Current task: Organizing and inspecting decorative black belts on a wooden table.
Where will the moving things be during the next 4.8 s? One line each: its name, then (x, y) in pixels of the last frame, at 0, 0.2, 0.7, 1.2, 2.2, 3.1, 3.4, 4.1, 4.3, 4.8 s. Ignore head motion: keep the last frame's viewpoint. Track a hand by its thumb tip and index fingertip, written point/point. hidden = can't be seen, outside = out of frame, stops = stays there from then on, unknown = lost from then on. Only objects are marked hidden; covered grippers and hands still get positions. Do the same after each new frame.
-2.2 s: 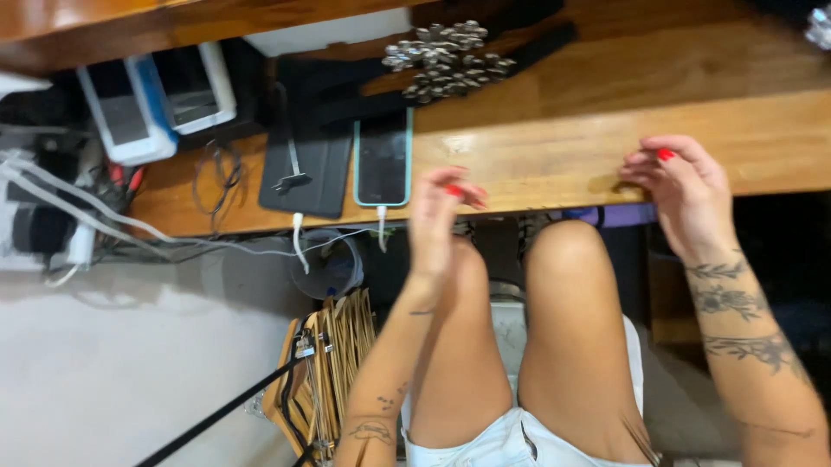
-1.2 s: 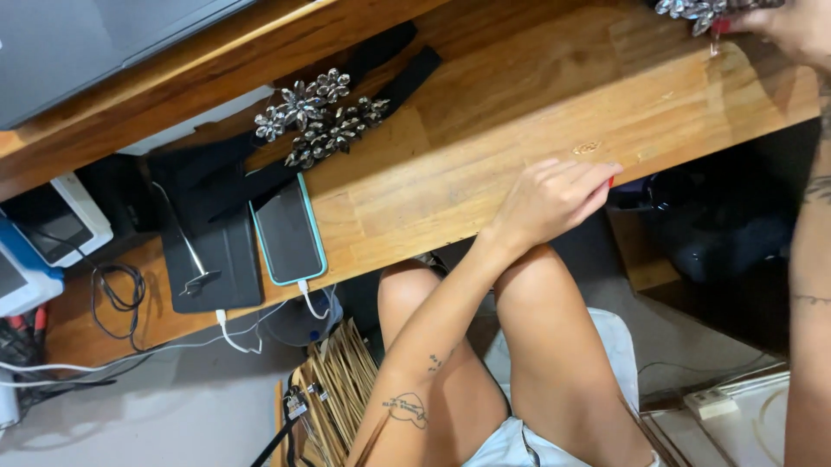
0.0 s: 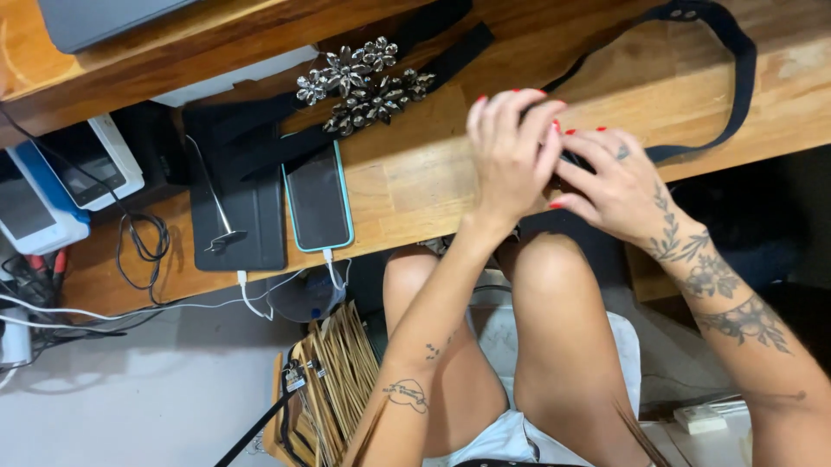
black belt with clear crystal flowers: (578, 158) (557, 161) (487, 171) (367, 167) (363, 158) (371, 153) (368, 152) (364, 157) (363, 156) (372, 156)
left hand: (553, 125)/(558, 106) (514, 116)/(516, 101) (478, 112)/(429, 73) (339, 223)/(358, 218) (441, 136)/(437, 147) (449, 131)/(450, 153) (456, 133)/(457, 160) (418, 116)/(411, 125) (439, 109)/(431, 105) (441, 111)/(447, 98)
right hand: (548, 201)/(552, 162) (651, 65)/(659, 42) (546, 96)/(526, 85) (486, 83)/(445, 90) (465, 130)/(438, 100) (459, 121)/(443, 114) (491, 99)/(457, 114) (648, 57)/(646, 39) (631, 60)/(633, 39) (463, 111)/(474, 85)

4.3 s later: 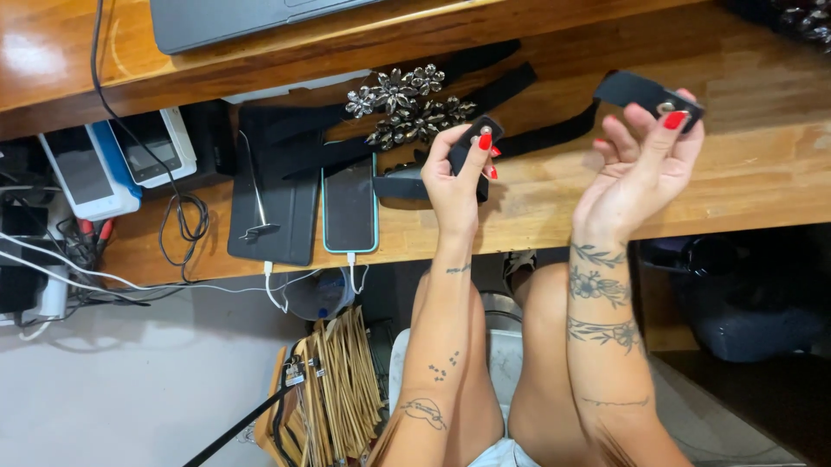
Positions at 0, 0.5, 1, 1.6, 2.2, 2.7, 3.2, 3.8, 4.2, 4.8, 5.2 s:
black belt with clear crystal flowers: (422, 176) (425, 177) (421, 179) (424, 177) (423, 175) (422, 176) (422, 175) (441, 189) (449, 231) (411, 229) (459, 206)
left hand: (485, 139)/(478, 134) (487, 141)/(494, 129) (477, 143)/(498, 134) (511, 147)/(513, 135) (513, 156)/(509, 143) (507, 157)/(503, 149) (511, 160)/(507, 151) (487, 233)/(451, 229) (310, 292)/(333, 274) (233, 230)/(228, 214) (269, 238)/(245, 211)
right hand: (676, 118)/(679, 98) (509, 144)/(522, 121) (510, 147)/(519, 114) (521, 138)/(535, 104) (533, 137)/(555, 103) (525, 142)/(545, 97) (532, 142)/(564, 86) (637, 130)/(624, 100) (774, 65)/(761, 50) (735, 226)/(684, 152) (588, 155)/(580, 126)

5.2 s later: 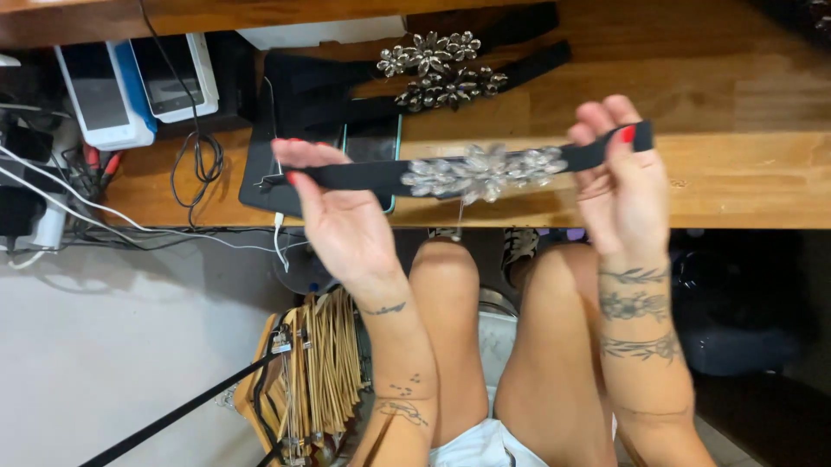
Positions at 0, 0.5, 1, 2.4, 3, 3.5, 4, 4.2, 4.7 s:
black belt with clear crystal flowers: (483, 171) (477, 133) (461, 129) stops
black belt with smoky gray crystal flowers: (810, 10) hidden hidden outside (703, 204) (646, 156) (639, 151) (624, 154) (628, 148)
left hand: (292, 177)/(271, 147) (349, 153)/(307, 130) (312, 155)/(324, 132) (580, 204)/(584, 161) (683, 221)/(688, 188) (621, 196)/(635, 157) (620, 190)/(614, 166) (629, 174)/(620, 149) (605, 178)/(600, 175)
right hand: (618, 132)/(612, 104) (597, 108)/(586, 78) (560, 99)/(545, 80) outside (679, 235)/(661, 211) (640, 180)/(636, 176) (649, 157)/(665, 118) (627, 128)/(625, 126) (673, 89)/(647, 96)

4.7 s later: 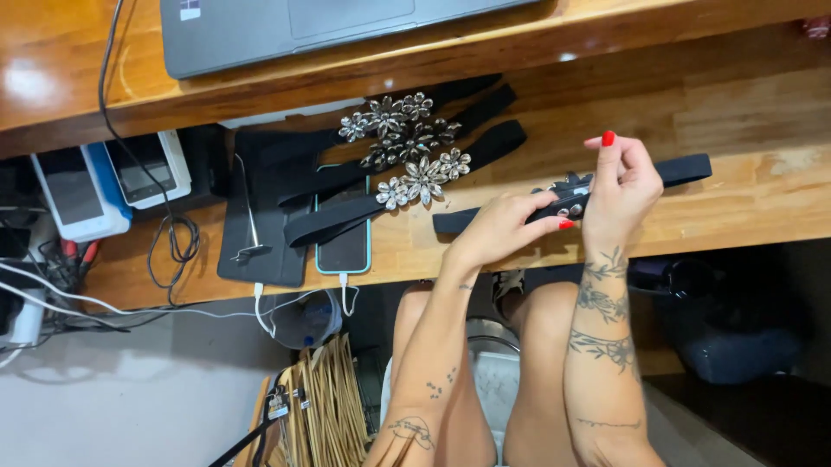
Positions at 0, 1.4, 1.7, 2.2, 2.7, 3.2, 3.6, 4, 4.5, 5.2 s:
black belt with smoky gray crystal flowers: (575, 196) (586, 194) (592, 193) (590, 193) (561, 198) (580, 194) stops
left hand: (564, 220)/(560, 215) (520, 189)/(518, 222) (513, 199)/(506, 234) (490, 203)/(482, 227) (509, 193)/(505, 193) (525, 172)/(528, 166) (504, 171)/(528, 164) (521, 178)/(532, 166) (516, 172)/(529, 167) (522, 184)/(522, 185)
right hand: (611, 132)/(590, 140) (552, 170)/(520, 190) (553, 171)/(514, 190) (589, 158)/(533, 184) (600, 149)/(598, 146) (542, 177)/(545, 160) (534, 166)/(573, 128) (536, 177)/(559, 134) (531, 179)/(564, 136) (537, 174)/(599, 118)

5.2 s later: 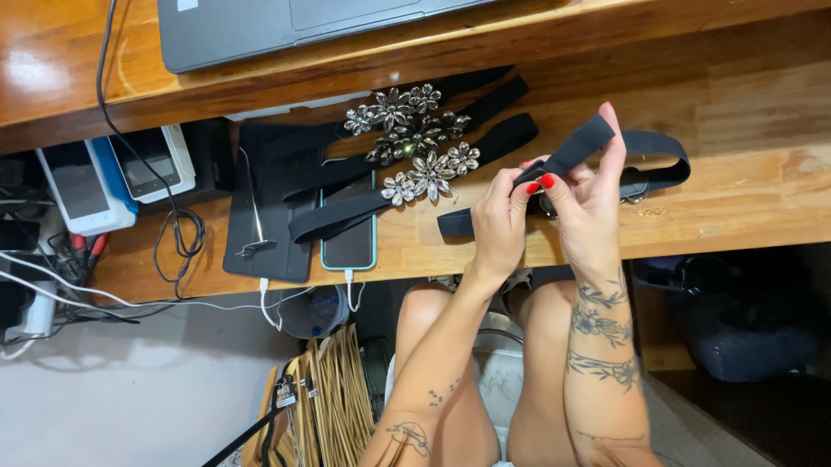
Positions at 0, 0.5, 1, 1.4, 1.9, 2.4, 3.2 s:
black belt with smoky gray crystal flowers: (593, 191) (593, 187) (598, 199) (592, 198) (550, 313) (464, 213) (457, 213)
left hand: (528, 181)/(529, 181) (542, 196)/(537, 199) (549, 208)/(525, 227) (499, 246)/(450, 257) (238, 325)/(266, 273) (277, 285)/(296, 242) (284, 319)/(283, 283)
right hand: (544, 169)/(611, 111) (552, 165)/(652, 120) (691, 180)/(750, 121) (750, 156)/(719, 176) (793, 279)/(723, 242) (598, 176)/(550, 162) (646, 208)/(617, 182)

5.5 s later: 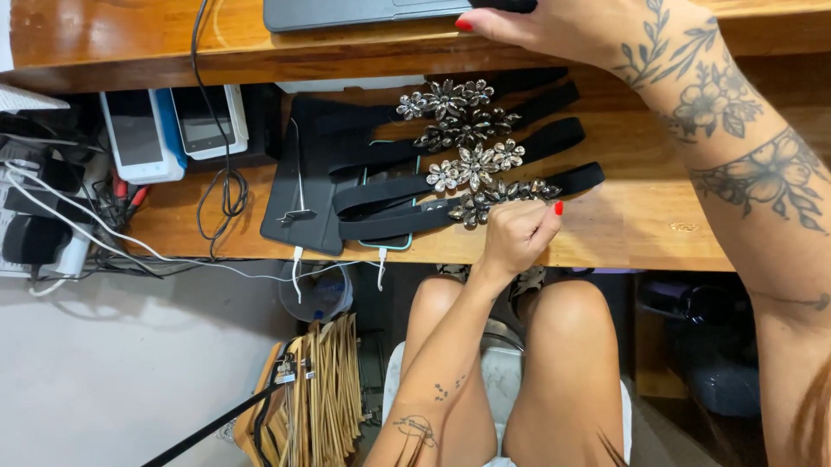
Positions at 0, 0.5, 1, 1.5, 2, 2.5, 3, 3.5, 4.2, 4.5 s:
black belt with smoky gray crystal flowers: (504, 198) (504, 198) (504, 198) (501, 198) (506, 205) (576, 196) (569, 204) (600, 195) (607, 182) (608, 183)
left hand: (557, 206)/(536, 238) (561, 204)/(535, 237) (518, 224)/(518, 234) (354, 219)/(326, 215) (356, 234)/(337, 217) (407, 217)/(406, 217) (508, 224)/(498, 208) (573, 196)/(553, 198) (535, 154)/(552, 165) (550, 157)/(563, 168)

